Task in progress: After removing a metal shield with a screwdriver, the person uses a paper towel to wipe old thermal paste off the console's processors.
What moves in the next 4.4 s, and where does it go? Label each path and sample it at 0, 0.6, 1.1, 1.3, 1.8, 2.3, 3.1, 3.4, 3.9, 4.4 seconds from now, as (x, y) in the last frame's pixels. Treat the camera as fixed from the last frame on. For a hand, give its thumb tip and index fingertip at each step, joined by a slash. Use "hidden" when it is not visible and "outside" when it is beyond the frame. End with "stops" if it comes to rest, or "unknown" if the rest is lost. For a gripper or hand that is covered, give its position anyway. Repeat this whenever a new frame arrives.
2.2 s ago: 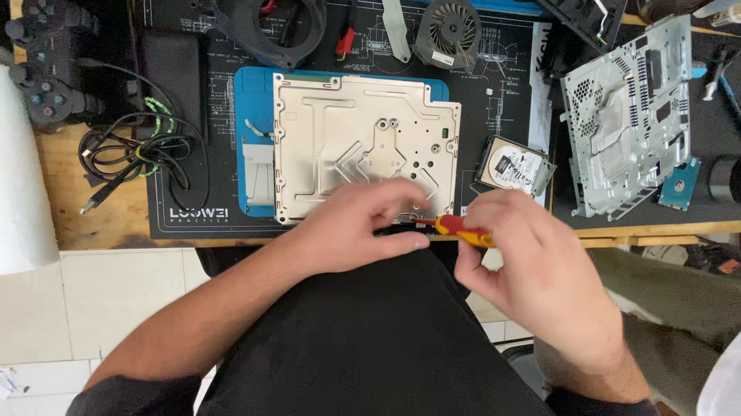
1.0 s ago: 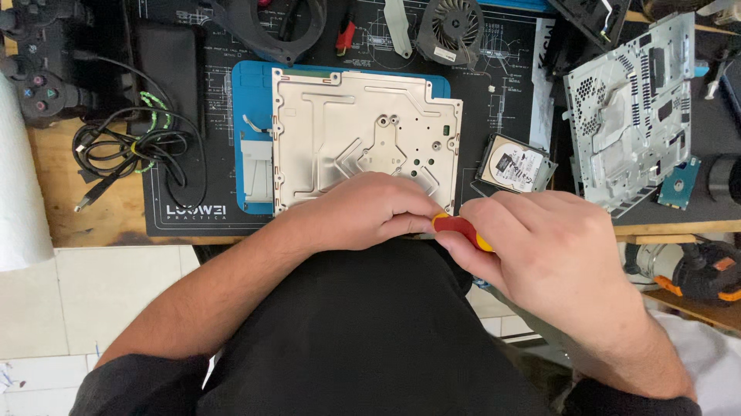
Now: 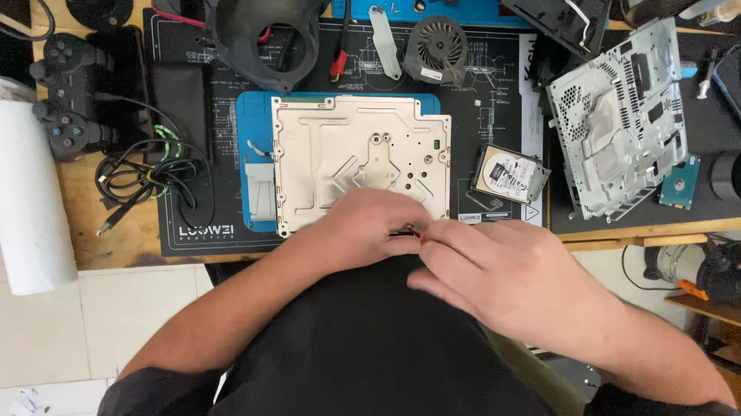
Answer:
red and yellow screwdriver: (426, 240) (433, 249) (427, 245) (426, 246) (421, 248) (431, 235) (500, 234) (497, 227) (493, 226) (487, 236)
left hand: (426, 244)/(431, 236) (419, 247)/(428, 242) (417, 240)/(428, 241) (419, 244)/(426, 236) (422, 247)/(417, 245) (422, 239)/(419, 229) (408, 230)/(396, 229) (388, 231)/(395, 235) (411, 233)/(398, 231) (425, 213)/(427, 217)
right hand: (419, 269)/(427, 253) (432, 252)/(413, 247) (431, 272)/(405, 243) (428, 254)/(411, 244) (436, 274)/(414, 262) (422, 267)/(420, 244) (488, 231)/(512, 229) (484, 226)/(508, 225) (479, 224)/(504, 224) (481, 243)/(489, 238)

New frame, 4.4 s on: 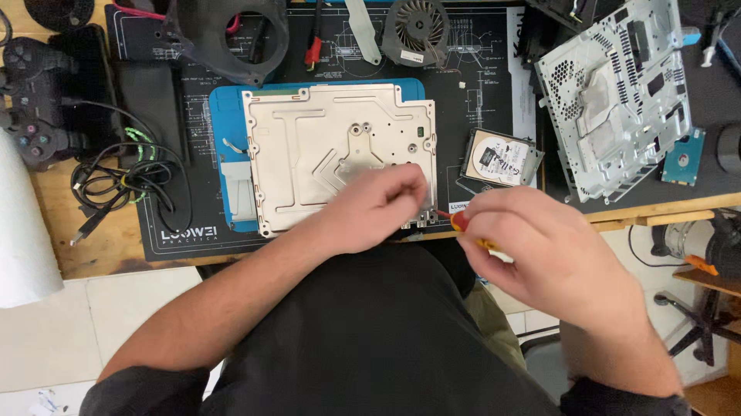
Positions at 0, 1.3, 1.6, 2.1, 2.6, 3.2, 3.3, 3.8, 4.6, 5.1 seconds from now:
red and yellow screwdriver: (470, 228) (475, 219) (459, 220) hidden hidden (511, 219) (571, 207) (531, 182) (469, 114) (485, 123)
left hand: (409, 205)/(411, 209) (447, 219)/(442, 224) (440, 220)/(441, 218) (461, 221)/(459, 209) (454, 225)/(437, 211) (436, 202)/(436, 199) (427, 163)/(424, 171) (367, 36)/(354, 48) (339, 10)/(356, 13) (329, 1)/outside
right hand: (465, 235)/(471, 230) (465, 245)/(438, 209) (464, 248)/(433, 221) (460, 236)/(445, 207) (465, 228)/(442, 206) (536, 237)/(499, 208) (546, 231)/(525, 195) (562, 192)/(596, 160) (488, 117)/(501, 78) (501, 125)/(516, 86)

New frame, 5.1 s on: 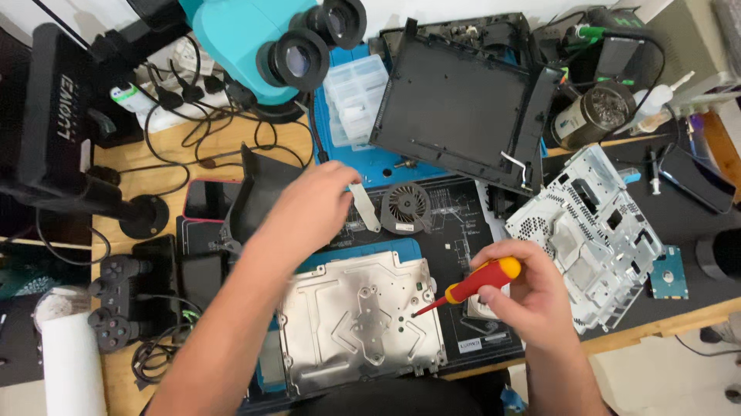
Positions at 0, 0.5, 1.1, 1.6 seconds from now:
red and yellow screwdriver: (470, 285) (480, 322) (462, 371) (475, 376)
left hand: (340, 199)/(358, 186) (291, 354)/(284, 344) (314, 393)/(283, 345) (304, 390)/(280, 346)
right hand: (483, 286)/(489, 257) (467, 332)/(466, 320) (432, 380)/(442, 313) (445, 387)/(439, 319)

